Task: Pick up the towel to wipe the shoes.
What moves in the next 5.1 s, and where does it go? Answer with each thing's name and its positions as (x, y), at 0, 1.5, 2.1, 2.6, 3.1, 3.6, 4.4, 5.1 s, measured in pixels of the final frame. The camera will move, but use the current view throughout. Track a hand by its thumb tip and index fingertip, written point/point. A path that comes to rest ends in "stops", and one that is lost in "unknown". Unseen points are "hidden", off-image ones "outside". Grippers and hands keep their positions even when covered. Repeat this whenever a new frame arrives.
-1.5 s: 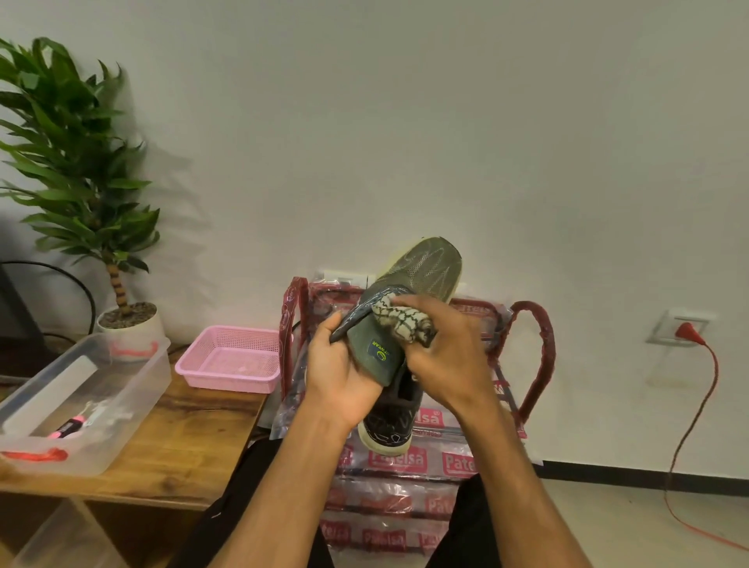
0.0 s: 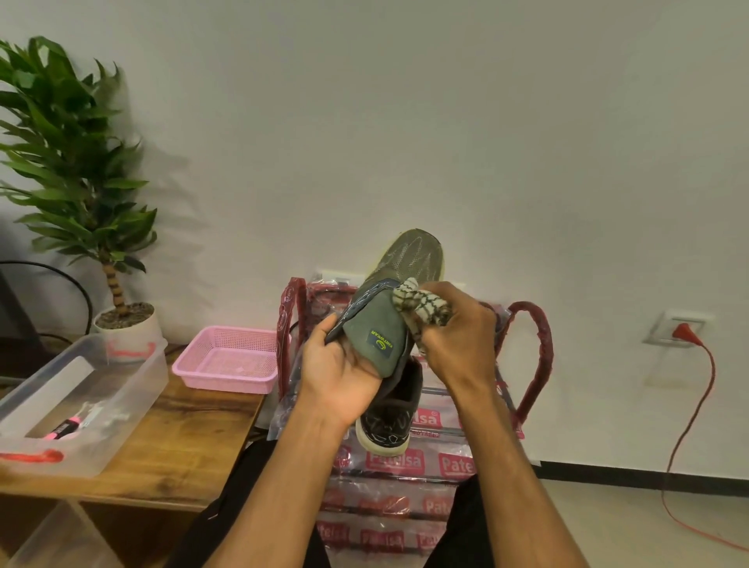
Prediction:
green and grey sneaker: (384, 305) (385, 297) (386, 309) (383, 305) (384, 304) (382, 310) (375, 316) (372, 334)
checkered towel: (421, 305) (396, 324) (419, 315) (390, 347) (396, 329) (438, 324) (399, 356) (408, 330)
left hand: (342, 316)/(382, 306) (353, 299)/(398, 302) (361, 308)/(401, 310) (354, 300)/(400, 305) (359, 302)/(400, 304) (355, 303)/(393, 304) (354, 301)/(396, 309) (370, 317)/(404, 322)
right hand: (406, 313)/(413, 289) (394, 339)/(383, 305) (409, 331)/(407, 301) (396, 367)/(373, 335) (401, 351)/(380, 314) (420, 332)/(427, 304) (414, 375)/(384, 339) (424, 351)/(395, 313)

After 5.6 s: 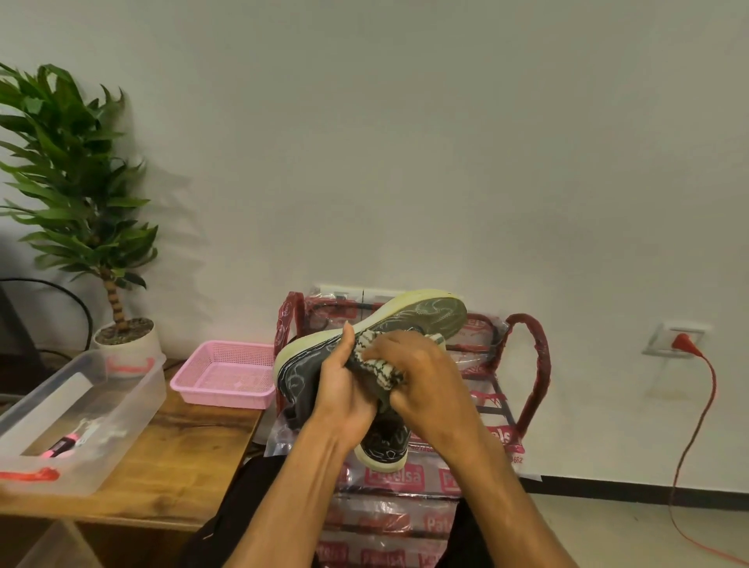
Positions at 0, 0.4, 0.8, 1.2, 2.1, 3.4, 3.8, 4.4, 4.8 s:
green and grey sneaker: (363, 342) (363, 340) (366, 338) (366, 347) (382, 333) (356, 340) (355, 339) (350, 332) (350, 330)
checkered towel: (379, 364) (369, 365) (403, 347) (392, 355) (440, 321) (393, 345) (400, 319) (387, 329) (392, 320)
left hand: (353, 324)/(400, 332) (346, 326)/(391, 335) (343, 324)/(387, 327) (353, 330)/(396, 335) (331, 328)/(378, 327) (392, 361)/(404, 349) (395, 366)/(409, 359) (385, 360)/(402, 346) (380, 355)/(396, 336)
right hand: (395, 377)/(365, 355) (375, 377)/(364, 362) (417, 369)/(391, 332) (412, 373)/(380, 335) (444, 340)/(433, 298) (405, 363)/(379, 328) (414, 341)/(389, 302) (399, 345)/(377, 315) (407, 342)/(384, 307)

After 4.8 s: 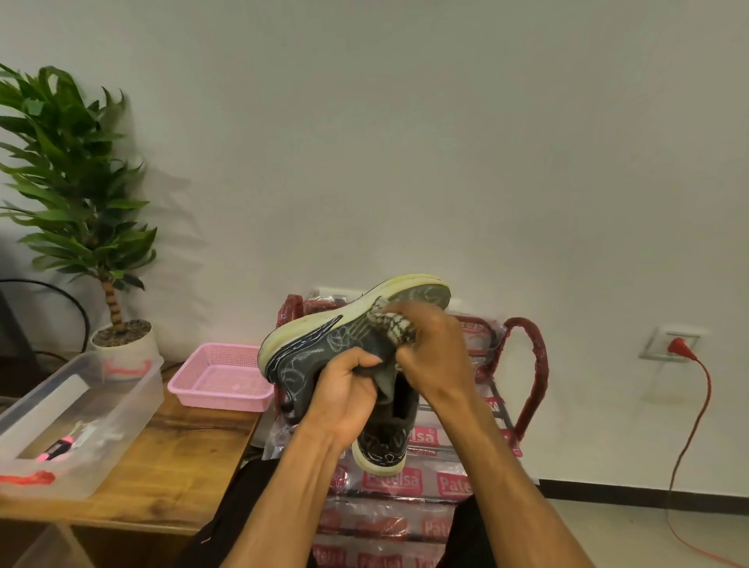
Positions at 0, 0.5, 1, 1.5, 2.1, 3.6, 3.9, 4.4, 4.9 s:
green and grey sneaker: (350, 333) (349, 333) (352, 335) (354, 332) (363, 323) (370, 326) (371, 332) stops
checkered towel: (392, 323) (391, 322) (388, 326) (398, 316) (434, 288) (447, 283) (408, 305) (434, 282) (439, 283)
left hand: (380, 358)/(396, 339) (375, 358)/(392, 338) (370, 363)/(394, 342) (373, 357)/(393, 332) (373, 351)/(398, 327) (338, 335)/(365, 319) (347, 343)/(378, 324) stops
right hand: (407, 345)/(384, 311) (404, 343)/(380, 306) (395, 343)/(378, 309) (414, 338)/(392, 300) (443, 312)/(432, 272) (456, 311)/(445, 270) (427, 331)/(403, 297) (441, 310)/(433, 276) (447, 306)/(438, 274)

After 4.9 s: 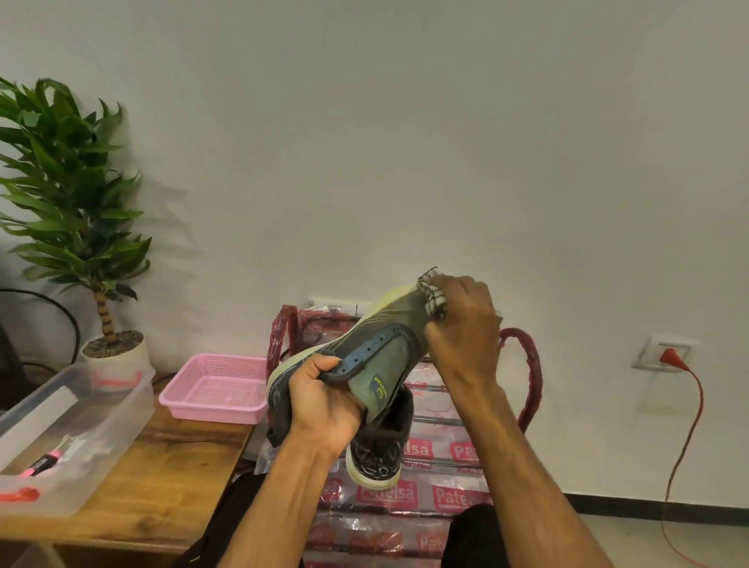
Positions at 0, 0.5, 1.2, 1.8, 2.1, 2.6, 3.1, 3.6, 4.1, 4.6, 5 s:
checkered towel: (433, 295) (429, 299) (394, 333) (424, 301) (408, 308) (425, 301) (423, 303) (412, 324) (429, 301) (409, 321) (406, 323)
left hand: (342, 359)/(371, 341) (340, 358)/(367, 340) (333, 365)/(359, 348) (336, 364)/(361, 347) (338, 362)/(366, 346) (345, 363)/(374, 346) (343, 364)/(371, 343) (336, 369)/(363, 350) (324, 370)/(349, 351) (327, 360)/(354, 338) (323, 360)/(348, 338)
right hand: (440, 318)/(431, 286) (441, 329)/(429, 288) (411, 364)/(390, 329) (434, 330)/(426, 294) (409, 343)/(403, 304) (422, 335)/(413, 298) (412, 334)/(408, 303) (412, 366)/(394, 319) (437, 343)/(424, 285) (421, 357)/(402, 314) (411, 366)/(400, 316)

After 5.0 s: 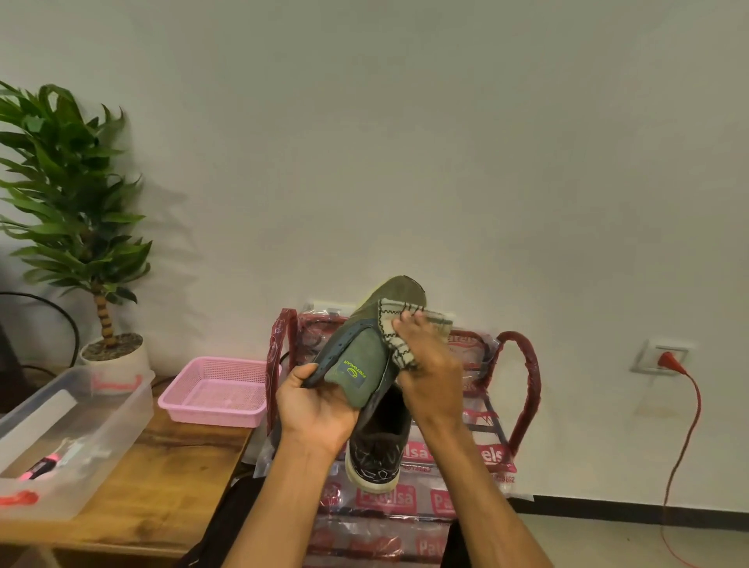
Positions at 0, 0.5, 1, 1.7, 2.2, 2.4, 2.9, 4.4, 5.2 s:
green and grey sneaker: (360, 345) (359, 336) (364, 337) (357, 336) (353, 331) (357, 332) (369, 335) (347, 347) (346, 347)
checkered towel: (405, 326) (431, 308) (408, 351) (392, 342) (388, 350) (395, 340) (415, 308) (392, 326) (431, 316)
left hand: (323, 362)/(347, 340) (312, 356)/(327, 334) (320, 351)/(337, 332) (318, 350)/(332, 333) (319, 345)/(332, 327) (323, 345)/(337, 328) (332, 348)/(349, 331) (363, 357)/(382, 348) (367, 367)/(383, 365)
right hand: (410, 368)/(399, 319) (430, 331)/(438, 289) (409, 370)/(396, 341) (406, 378)/(390, 323) (400, 384)/(387, 329) (407, 379)/(393, 320) (418, 337)/(413, 300) (401, 356)/(388, 307) (434, 348)/(420, 317)

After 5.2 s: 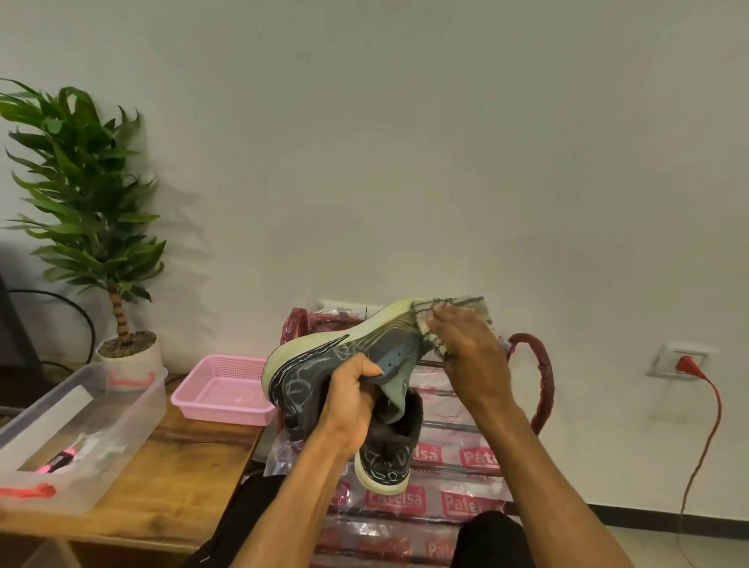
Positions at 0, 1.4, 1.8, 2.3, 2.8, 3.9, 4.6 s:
checkered towel: (442, 317) (408, 325) (431, 321) (400, 333) (415, 324) (427, 338) (408, 350)
left hand: (377, 369)/(394, 366) (378, 364)/(398, 342) (378, 365)/(400, 340) (368, 359)/(389, 335) (375, 364)/(398, 346) (381, 380)/(397, 360) (388, 374)/(386, 372)
right hand: (446, 350)/(431, 318) (417, 359)/(401, 324) (436, 347)/(424, 303) (409, 369)/(391, 326) (415, 357)/(406, 318) (434, 372)/(425, 317) (421, 395)/(402, 335)

